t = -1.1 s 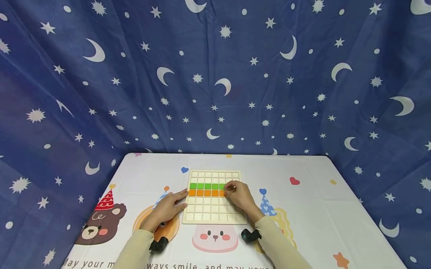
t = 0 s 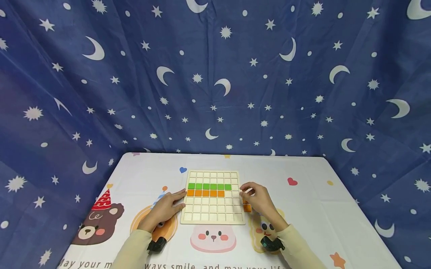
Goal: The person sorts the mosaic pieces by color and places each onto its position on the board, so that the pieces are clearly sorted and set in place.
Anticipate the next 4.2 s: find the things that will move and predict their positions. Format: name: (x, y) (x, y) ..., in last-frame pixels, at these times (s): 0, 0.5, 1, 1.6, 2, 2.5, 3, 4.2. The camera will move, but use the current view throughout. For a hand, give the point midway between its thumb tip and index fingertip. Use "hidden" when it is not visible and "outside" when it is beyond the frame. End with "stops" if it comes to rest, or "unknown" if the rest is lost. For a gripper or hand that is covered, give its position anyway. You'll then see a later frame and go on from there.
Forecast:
orange square mosaic tile: (245, 201) (245, 201) (245, 201) (247, 199) (247, 197) (242, 193) (234, 192) (228, 193)
right hand: (239, 191) (247, 195) (246, 200) (248, 200) (249, 197) (243, 192) (236, 191) (229, 192)

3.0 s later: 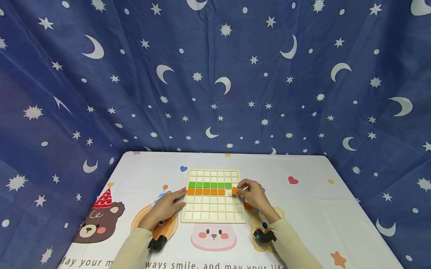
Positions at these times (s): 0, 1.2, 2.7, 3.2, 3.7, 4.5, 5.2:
orange square mosaic tile: (248, 206) (248, 206) (248, 206) (247, 206) (248, 205) (251, 201) (246, 193)
right hand: (237, 190) (230, 191) (247, 198) (248, 204) (248, 206) (254, 200) (247, 192)

